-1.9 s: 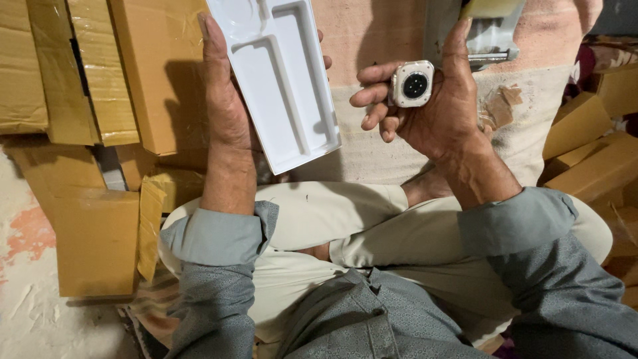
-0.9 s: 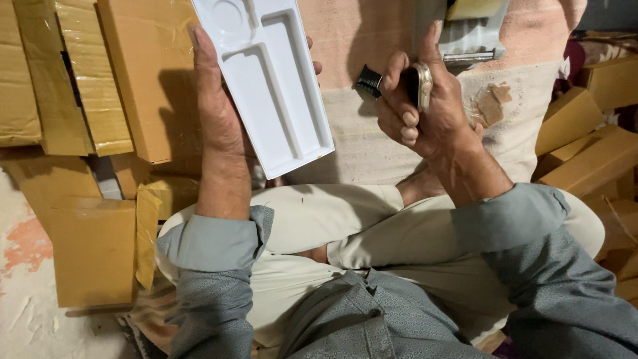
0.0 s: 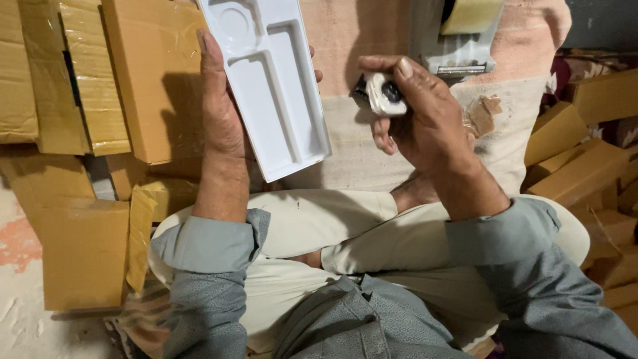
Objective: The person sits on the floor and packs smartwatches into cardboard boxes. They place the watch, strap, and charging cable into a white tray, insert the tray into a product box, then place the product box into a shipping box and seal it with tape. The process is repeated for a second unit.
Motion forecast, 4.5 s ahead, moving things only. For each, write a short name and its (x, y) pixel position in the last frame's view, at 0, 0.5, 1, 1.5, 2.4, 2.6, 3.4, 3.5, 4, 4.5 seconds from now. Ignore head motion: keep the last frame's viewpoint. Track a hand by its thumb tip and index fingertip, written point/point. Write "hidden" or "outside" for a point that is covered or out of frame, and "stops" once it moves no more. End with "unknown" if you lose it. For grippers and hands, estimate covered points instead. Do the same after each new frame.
white plastic tray: (265, 80) (270, 81) (275, 85) (284, 87) (360, 142) (357, 142) (351, 131) (348, 129) (345, 121) (300, 80)
smartwatch body: (387, 94) (393, 74) (385, 88) (376, 107) (357, 89) (355, 92) (340, 79) (336, 78) (331, 70) (268, 32)
left hand: (207, 49)/(281, 28) (209, 46)/(288, 30) (217, 49)/(292, 34) (233, 50)/(301, 45) (337, 97)/(373, 101) (333, 99)/(372, 102) (314, 85)/(356, 84) (313, 83)/(354, 81) (317, 87)/(344, 84) (254, 55)/(274, 36)
right hand: (410, 67)/(371, 69) (417, 60)/(384, 66) (434, 53)/(373, 49) (394, 82)/(371, 89) (373, 97)/(377, 72) (365, 102)/(372, 78) (342, 122)/(346, 94) (335, 125)/(341, 94) (387, 89)/(398, 93) (377, 109)/(388, 99)

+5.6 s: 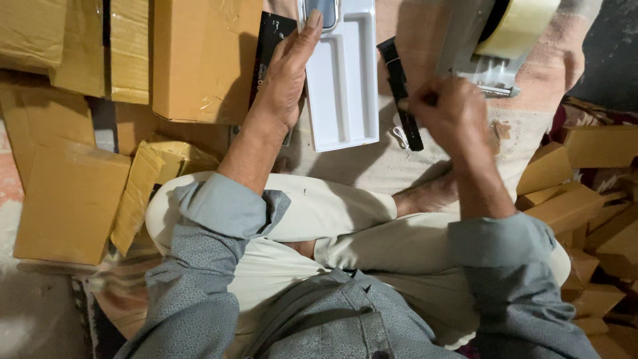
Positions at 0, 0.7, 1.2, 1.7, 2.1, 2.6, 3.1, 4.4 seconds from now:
white plastic tray: (339, 65) (370, 86) (345, 69) (311, 52) (316, 54) (316, 53) (312, 55) (314, 58)
smartwatch body: (320, 12) (358, 35) (324, 17) hidden hidden hidden (293, 11) hidden
black ribbed strap: (408, 120) (393, 101) (361, 77) (329, 53) (333, 58) (331, 59) (329, 61) hidden
black strap with buckle: (390, 60) (390, 60) (390, 60) (378, 93) (378, 101) (375, 64) (378, 68) (331, 62)
left hand: (311, 27)/(331, 15) (350, 47)/(367, 49) (315, 27)/(330, 25) (270, 10)/outside (280, 10)/outside (288, 11)/(305, 7) (283, 10)/(300, 7) (265, 22)/(275, 14)
right hand: (407, 108)/(416, 103) (406, 89)/(407, 93) (426, 68)/(426, 82) (384, 99)/(389, 97) (379, 98)/(393, 83) (404, 80)/(406, 64) (385, 77)/(384, 69) (435, 83)/(429, 82)

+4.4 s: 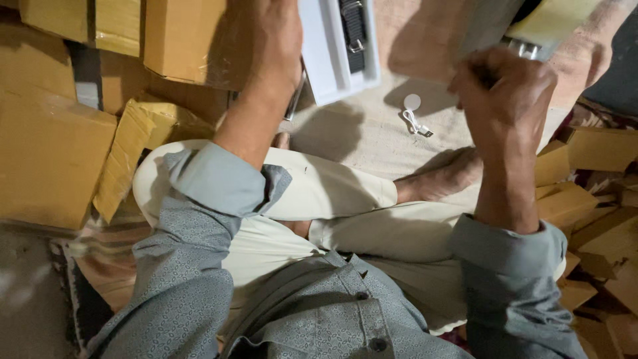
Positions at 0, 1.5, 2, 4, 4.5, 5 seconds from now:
white plastic tray: (335, 25) (354, 30) (391, 55) hidden hidden outside
smartwatch body: hidden outside (376, 0) hidden hidden hidden
black strap with buckle: (353, 32) (372, 29) (408, 45) hidden hidden outside
white charging cable: (414, 116) (420, 69) (387, 75) hidden hidden (292, 11)
left hand: outside outside (358, 15)/(381, 17) unknown
right hand: (467, 70)/(461, 68) (423, 90)/(422, 88) (397, 89)/(408, 78) (324, 70)/(321, 66) (287, 54)/(291, 36) (302, 58)/(286, 64)

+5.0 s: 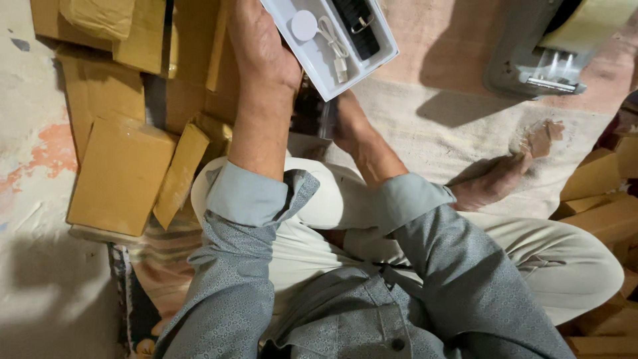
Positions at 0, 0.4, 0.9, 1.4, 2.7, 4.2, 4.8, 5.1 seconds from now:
white plastic tray: (324, 20) (341, 28) (407, 72) (423, 82) (423, 93) (434, 9) (473, 70) (466, 63)
smartwatch body: hidden hidden (399, 16) (419, 28) (437, 40) outside (544, 47) (538, 41)
black ribbed strap: hidden hidden hidden (429, 113) (419, 125) (403, 33) (427, 75) (439, 95)
black strap with buckle: (357, 24) (367, 32) (422, 89) (433, 99) (427, 113) (423, 25) hidden hidden
white charging cable: (325, 40) (340, 56) (388, 112) (398, 121) (387, 123) outside (456, 54) (448, 46)
white paper leaflet: hidden (454, 96) (482, 96) (466, 131) (487, 117) (518, 76) (457, 86) (449, 69)
left hand: outside outside (383, 24)/(407, 30) (387, 27)/(412, 26) (405, 34)/(424, 49) (335, 1)/outside (413, 55)/(423, 51) (427, 67)/(422, 39)
right hand: (332, 79)/(317, 85) (450, 101)/(454, 94) (497, 101)/(492, 95) (487, 125)/(486, 110) (506, 109)/(505, 91) (518, 100)/(527, 94) (460, 108)/(452, 109) (438, 112)/(425, 125)

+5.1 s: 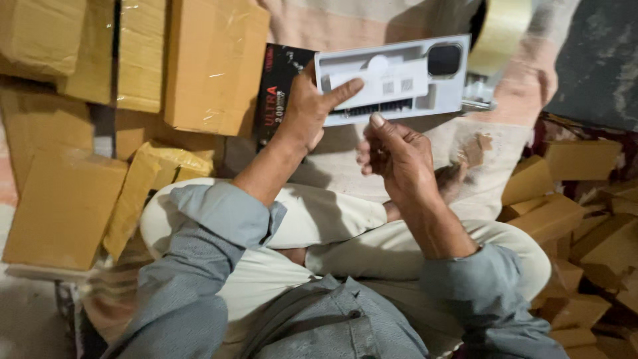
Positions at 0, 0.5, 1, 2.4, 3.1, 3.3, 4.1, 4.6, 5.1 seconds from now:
white plastic tray: (392, 80) (311, 29) (320, 27) (313, 49) hidden hidden hidden hidden hidden
black ribbed strap: (374, 108) (302, 38) (306, 39) hidden hidden hidden hidden hidden hidden
white paper leaflet: (379, 85) (345, 54) (305, 17) hidden hidden hidden hidden hidden hidden
black Ultra product box: (282, 98) (291, 104) (349, 97) (396, 67) (393, 81) (376, 83) (374, 122) (380, 128) (440, 170)
brown cardboard shipping box: (214, 64) (214, 64) (214, 64) (214, 64) (214, 64) (214, 64) (214, 64) (239, 55) (330, 85)
left hand: (359, 84)/(355, 61) (270, 18)/outside (276, 16)/outside (326, 44)/(337, 26) (346, 53)/(338, 35) (330, 35)/(328, 61) (365, 69)/(340, 55) (281, 65)/(218, 18) (332, 84)/(308, 43)
right hand: (376, 122)/(368, 135) (299, 113)/(319, 113) (337, 147)/(346, 153) (403, 132)/(431, 54) (374, 134)/(409, 61) (367, 130)/(389, 68) (363, 118)/(371, 110) (371, 118)/(382, 114) (449, 161)/(444, 152)

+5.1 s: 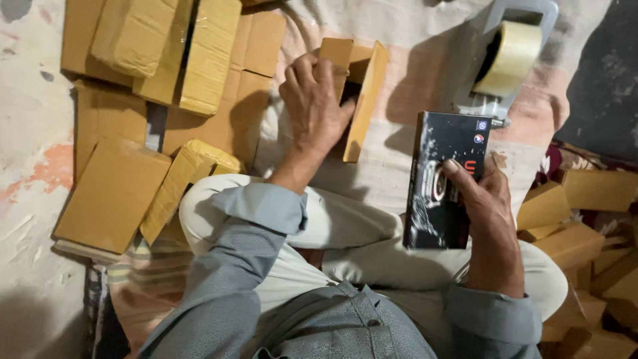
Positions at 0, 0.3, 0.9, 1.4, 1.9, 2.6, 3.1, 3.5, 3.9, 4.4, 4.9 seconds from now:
black Ultra product box: (446, 182) (357, 174) (409, 142) (404, 157) (414, 160) (398, 89) (385, 154) (378, 163) (343, 130) (367, 113) (367, 94)
brown cardboard shipping box: (344, 98) (375, 85) (328, 62) (323, 52) (348, 91) (343, 103) (350, 123) (351, 118) (356, 119) (362, 99) (354, 98)
left hand: (347, 100)/(327, 65) (352, 104)/(349, 51) (307, 61)/(294, 23) (338, 89)/(338, 84) (361, 103)/(354, 113) (385, 133)/(382, 123) (325, 92)/(330, 74) (336, 83)/(333, 77) (341, 77)/(333, 74) (364, 149)/(375, 68) (368, 135)/(378, 79)
right hand: (451, 167)/(448, 161) (376, 152)/(362, 152) (419, 127)/(413, 126) (407, 140)/(405, 147) (426, 142)/(400, 139) (410, 82)/(392, 88) (386, 137)/(388, 143) (372, 143)/(376, 142) (353, 127)/(360, 113) (378, 98)/(381, 88) (410, 107)/(389, 118)

